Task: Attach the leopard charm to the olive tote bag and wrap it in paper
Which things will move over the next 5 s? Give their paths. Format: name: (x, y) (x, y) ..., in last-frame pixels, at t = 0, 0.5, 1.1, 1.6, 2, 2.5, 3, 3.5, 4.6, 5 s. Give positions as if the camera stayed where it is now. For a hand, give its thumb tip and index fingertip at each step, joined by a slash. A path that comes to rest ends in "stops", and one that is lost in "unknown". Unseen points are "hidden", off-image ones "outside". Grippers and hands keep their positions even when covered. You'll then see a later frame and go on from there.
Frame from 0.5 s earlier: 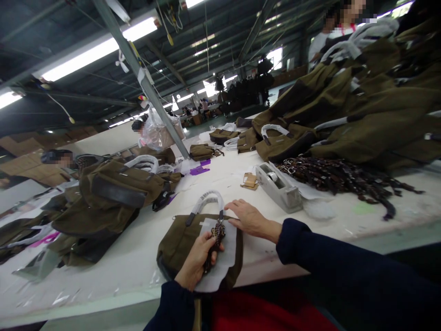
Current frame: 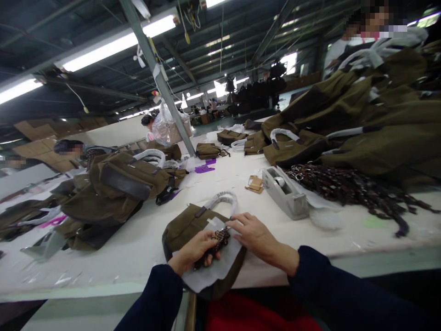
white wrapping paper: (210, 264) (202, 251) (204, 249) (208, 239) (213, 234) (194, 245) (194, 245) (192, 248) stops
right hand: (235, 236)/(228, 229) (222, 235)/(220, 236) (223, 239)/(217, 232) (221, 234)/(226, 236) (219, 235)/(221, 233) (219, 230)/(220, 232) (217, 227)/(210, 220) (219, 231)/(222, 234) (227, 246)/(220, 234) (228, 244)/(222, 235)

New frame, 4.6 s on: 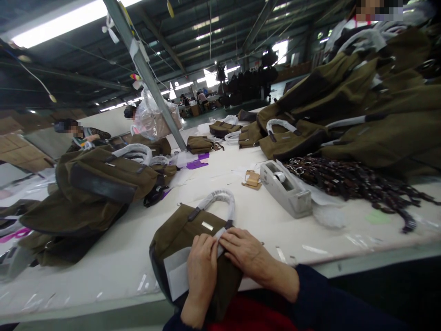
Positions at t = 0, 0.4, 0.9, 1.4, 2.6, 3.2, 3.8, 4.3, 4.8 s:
piece of clear tape: hidden hidden hidden hidden (311, 206) (223, 233) (219, 239) stops
left hand: (215, 242)/(219, 245) (218, 244)/(224, 242) (221, 248)/(226, 244) (218, 251)/(225, 246) (218, 252)/(224, 245) (217, 254)/(222, 251) (215, 256)/(221, 252) (215, 256)/(221, 254) (213, 253)/(219, 254)
right hand: (225, 254)/(217, 241) (226, 252)/(219, 242) (228, 248)/(219, 240) (242, 247)/(233, 238) (313, 204)/(318, 212) (226, 234)/(232, 237) (220, 242)/(222, 244) (220, 245)/(227, 250) (227, 243)/(226, 238)

